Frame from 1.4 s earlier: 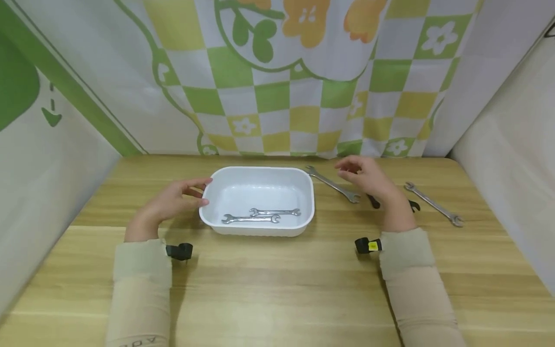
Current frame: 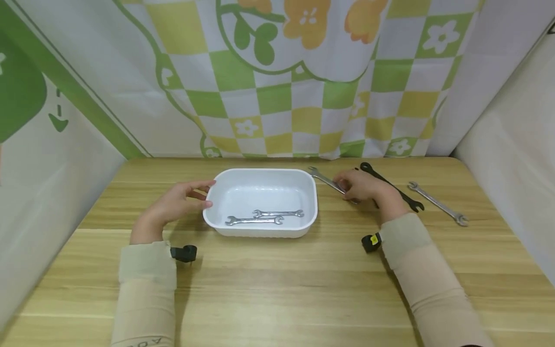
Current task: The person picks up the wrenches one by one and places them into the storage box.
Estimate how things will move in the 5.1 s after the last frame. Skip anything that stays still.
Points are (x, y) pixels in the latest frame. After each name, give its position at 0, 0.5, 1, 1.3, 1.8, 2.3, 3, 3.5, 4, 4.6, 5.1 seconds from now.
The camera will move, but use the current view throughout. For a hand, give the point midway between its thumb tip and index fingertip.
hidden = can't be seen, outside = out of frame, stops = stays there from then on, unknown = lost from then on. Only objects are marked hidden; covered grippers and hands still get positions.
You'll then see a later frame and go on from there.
large silver open-end wrench: (334, 185) (335, 187) (337, 195) (337, 195) (338, 194) (340, 195) (344, 196) (346, 190) (350, 180) (341, 168) (312, 170)
right hand: (328, 189) (332, 191) (338, 196) (339, 197) (342, 198) (342, 196) (345, 199) (349, 192) (354, 184) (346, 175) (319, 175)

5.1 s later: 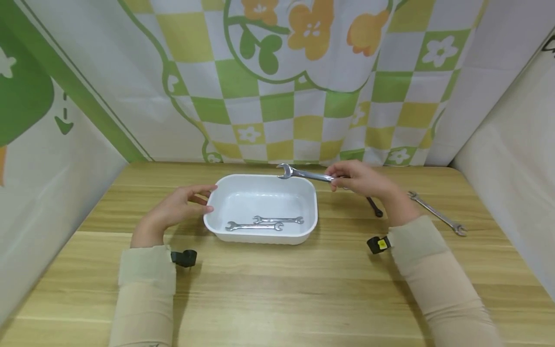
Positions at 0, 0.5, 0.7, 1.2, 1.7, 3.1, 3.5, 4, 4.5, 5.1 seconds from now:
large silver open-end wrench: (313, 176) (282, 182) (270, 185) (258, 194) (258, 200) (259, 213) stops
right hand: (320, 182) (290, 186) (281, 187) (267, 194) (266, 199) (267, 214) (267, 214) (267, 214) (265, 208) (285, 194)

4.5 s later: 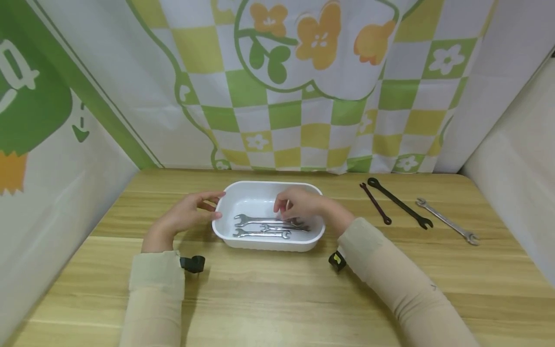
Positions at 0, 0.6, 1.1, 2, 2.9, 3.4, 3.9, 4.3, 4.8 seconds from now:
small dark purple wrench: (376, 203) (376, 203) (376, 203) (376, 203) (376, 203) (375, 202) (370, 205) (369, 206) (367, 211)
right hand: (273, 214) (292, 200) (317, 196) (358, 192) (364, 199) (365, 204) (365, 210) (366, 211) (370, 213)

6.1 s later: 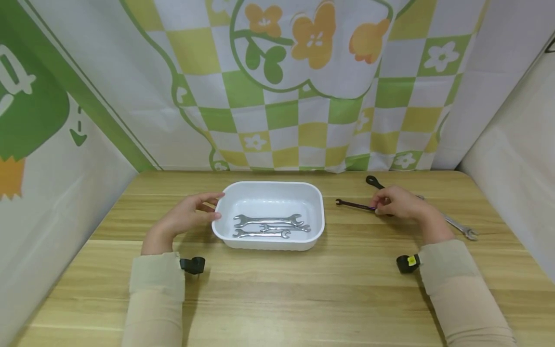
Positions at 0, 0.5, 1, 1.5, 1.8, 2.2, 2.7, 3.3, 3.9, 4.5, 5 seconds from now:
small dark purple wrench: (362, 206) (358, 203) (353, 194) (337, 193) (322, 192) (306, 198) (282, 198) (273, 203) (269, 207) (269, 208) (270, 211)
right hand: (363, 209) (359, 205) (355, 198) (341, 198) (327, 199) (312, 203) (288, 203) (278, 206) (274, 207) stops

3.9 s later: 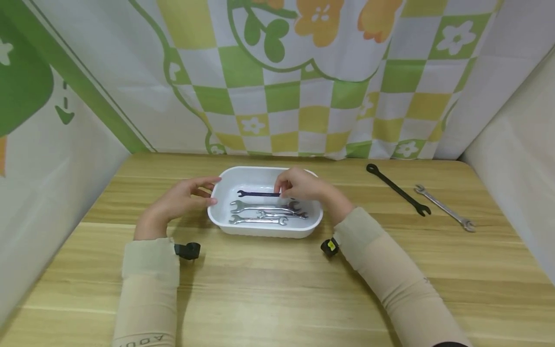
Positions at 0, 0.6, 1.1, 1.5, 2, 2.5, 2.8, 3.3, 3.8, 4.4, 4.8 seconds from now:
right hand: (272, 195) (272, 198) (273, 199) (273, 200) (272, 202) (270, 197) (277, 191) (299, 188) (325, 186) (355, 182) (372, 183)

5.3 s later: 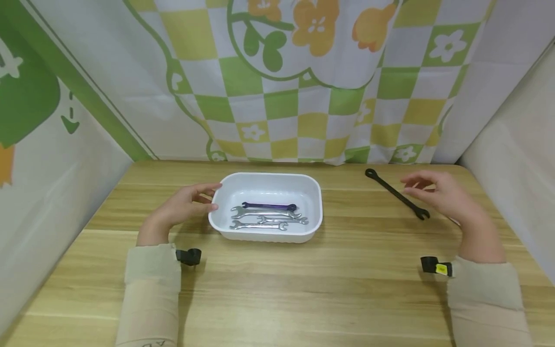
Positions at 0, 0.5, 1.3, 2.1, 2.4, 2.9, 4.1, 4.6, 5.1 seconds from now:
long black combination wrench: (396, 194) (396, 194) (396, 194) (395, 195) (393, 196) (391, 197) (388, 202) (381, 198) (368, 190)
right hand: (392, 185) (397, 191) (396, 198) (391, 203) (391, 204) (391, 203) (388, 209) (381, 204) (370, 197)

